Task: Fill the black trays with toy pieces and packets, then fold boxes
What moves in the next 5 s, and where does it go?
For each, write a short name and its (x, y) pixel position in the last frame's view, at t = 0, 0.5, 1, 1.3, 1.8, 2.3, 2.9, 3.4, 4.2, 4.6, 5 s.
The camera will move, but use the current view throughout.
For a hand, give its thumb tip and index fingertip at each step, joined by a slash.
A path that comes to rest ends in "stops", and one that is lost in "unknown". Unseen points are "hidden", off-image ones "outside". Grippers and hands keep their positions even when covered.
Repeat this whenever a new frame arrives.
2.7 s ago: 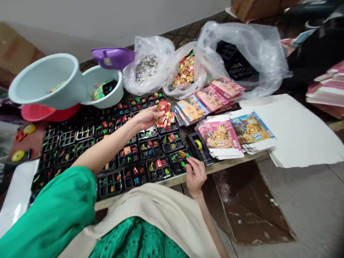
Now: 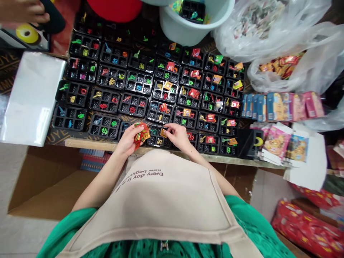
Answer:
bunch of colorful packets: (141, 135) (139, 141) (119, 134) (130, 127) (122, 105) (124, 77) (132, 85) (126, 80) (129, 82) (118, 78) (109, 76)
left hand: (146, 126)/(144, 125) (144, 131)/(143, 130) (123, 127)/(124, 125) (135, 121)/(135, 118) (127, 96)/(125, 96) (126, 67)/(126, 67) (134, 70)/(134, 73) (127, 70)/(126, 72) (126, 72)/(131, 71) (116, 71)/(119, 66) (106, 71)/(106, 62)
right hand: (165, 130)/(163, 127) (144, 126)/(143, 129) (130, 122)/(132, 119) (132, 109)/(131, 110) (130, 93)/(129, 91) (148, 70)/(146, 69) (133, 68)/(134, 70) (150, 47)/(148, 44) (156, 20)/(153, 21) (130, 45)/(132, 46) (124, 74)/(127, 68)

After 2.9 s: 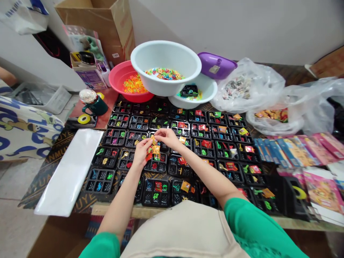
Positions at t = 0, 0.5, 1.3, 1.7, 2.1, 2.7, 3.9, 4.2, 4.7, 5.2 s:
bunch of colorful packets: (153, 150) (146, 144) (149, 145) (140, 142) (133, 142) (135, 143) (133, 141) (133, 141) (127, 139) (103, 150)
left hand: (155, 140)/(153, 139) (147, 137)/(147, 138) (146, 138)/(151, 137) (139, 138)/(141, 134) (131, 139)/(131, 132) (132, 134)/(133, 133) (132, 134)/(130, 131) (130, 130)/(131, 134) (124, 136)/(122, 129) (100, 143)/(98, 141)
right hand: (154, 137)/(154, 138) (162, 117)/(160, 115) (164, 100)/(162, 100) (148, 118)/(149, 117) (143, 136)/(145, 132) (143, 104)/(143, 103) (134, 119)/(135, 119) (130, 129)/(130, 129) (129, 134)/(131, 132) (132, 148)/(130, 150)

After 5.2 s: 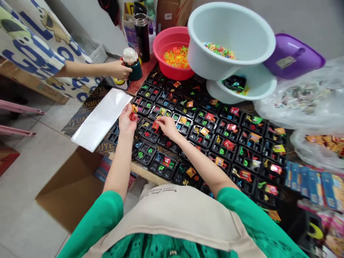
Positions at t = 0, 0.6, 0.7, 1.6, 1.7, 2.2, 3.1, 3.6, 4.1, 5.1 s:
bunch of colorful packets: (133, 113) (141, 150) (130, 150) (130, 153) (126, 152) (121, 142) (135, 111) (134, 104) (142, 104) hidden
small orange packet: hidden hidden (148, 141) (148, 147) stops
left hand: (132, 105)/(130, 103) (141, 146)/(138, 140) (131, 145)/(129, 141) (132, 147)/(130, 146) (125, 144)/(125, 144) (122, 139)/(120, 136) (136, 104)/(133, 104) (136, 100)/(134, 100) (140, 102)/(139, 98) (134, 102)/(132, 99)
right hand: (157, 121)/(154, 122) (145, 142)/(142, 139) (146, 142)/(145, 140) (130, 140)/(128, 140) (128, 132)/(124, 130) (124, 137)/(121, 137) (142, 102)/(138, 102) (141, 97)/(141, 98) (155, 85)/(154, 82) (160, 85)/(161, 80)

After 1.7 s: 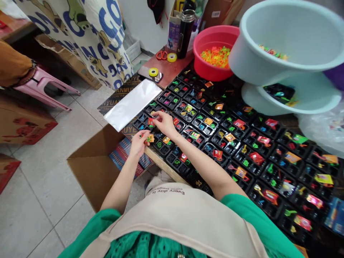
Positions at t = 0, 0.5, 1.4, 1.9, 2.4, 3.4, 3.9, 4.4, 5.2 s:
bunch of colorful packets: (149, 139) (146, 129) (165, 103) (164, 97) (171, 99) hidden hidden hidden hidden
left hand: (150, 132)/(149, 132) (148, 127)/(146, 124) (168, 96)/(164, 97) (167, 94)/(164, 94) (170, 96)/(169, 93) (164, 96)/(163, 93) (170, 100)/(172, 91) (290, 135)/(298, 128) outside
right hand: (153, 121)/(150, 119) (149, 125)/(147, 125) (173, 96)/(169, 96) (171, 92)/(170, 94) (186, 84)/(186, 80) (192, 84)/(194, 79) (284, 215)/(276, 209) outside outside

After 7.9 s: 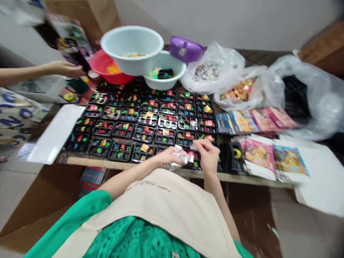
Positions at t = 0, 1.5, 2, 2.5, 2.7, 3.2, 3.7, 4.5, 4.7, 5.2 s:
bunch of silver packets: (181, 157) (181, 163) (180, 162) (173, 158) (171, 156) (168, 153) stops
small silver packet: (193, 146) (207, 159) hidden hidden hidden (218, 166) stops
small silver packet: hidden hidden hidden (202, 159) (197, 162) (189, 163) stops
left hand: (182, 165)/(184, 158) (186, 167)/(188, 160) (187, 165)/(188, 159) (179, 158)/(180, 152) (176, 155)/(177, 150) (172, 152)/(174, 147) stops
right hand: (195, 141)/(194, 142) (209, 153)/(207, 156) (196, 157)/(195, 154) (205, 153)/(202, 153) (200, 157)/(198, 157) (193, 157)/(191, 158) (192, 157)/(191, 158) (201, 161)/(203, 163) (195, 166)/(194, 166) (190, 164)/(189, 164)

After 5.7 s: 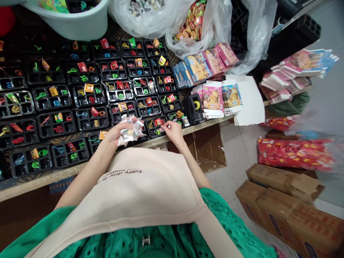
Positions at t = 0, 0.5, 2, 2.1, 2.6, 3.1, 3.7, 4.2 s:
bunch of silver packets: (131, 130) (130, 130) (113, 136) (114, 137) (107, 140) (94, 137) (124, 138) (130, 131)
left hand: (134, 127)/(135, 120) (132, 127)/(134, 120) (116, 134)/(119, 125) (117, 134)/(123, 125) (112, 139)/(117, 128) (98, 135)/(101, 125) (132, 138)/(136, 127) (138, 130)/(139, 123)
right hand: (161, 125)/(162, 129) (163, 121)/(164, 120) (142, 128)/(143, 129) (139, 126)/(139, 124) (129, 125)/(129, 121) (126, 131)/(127, 133) (129, 129)/(132, 128) (154, 102)/(155, 102)

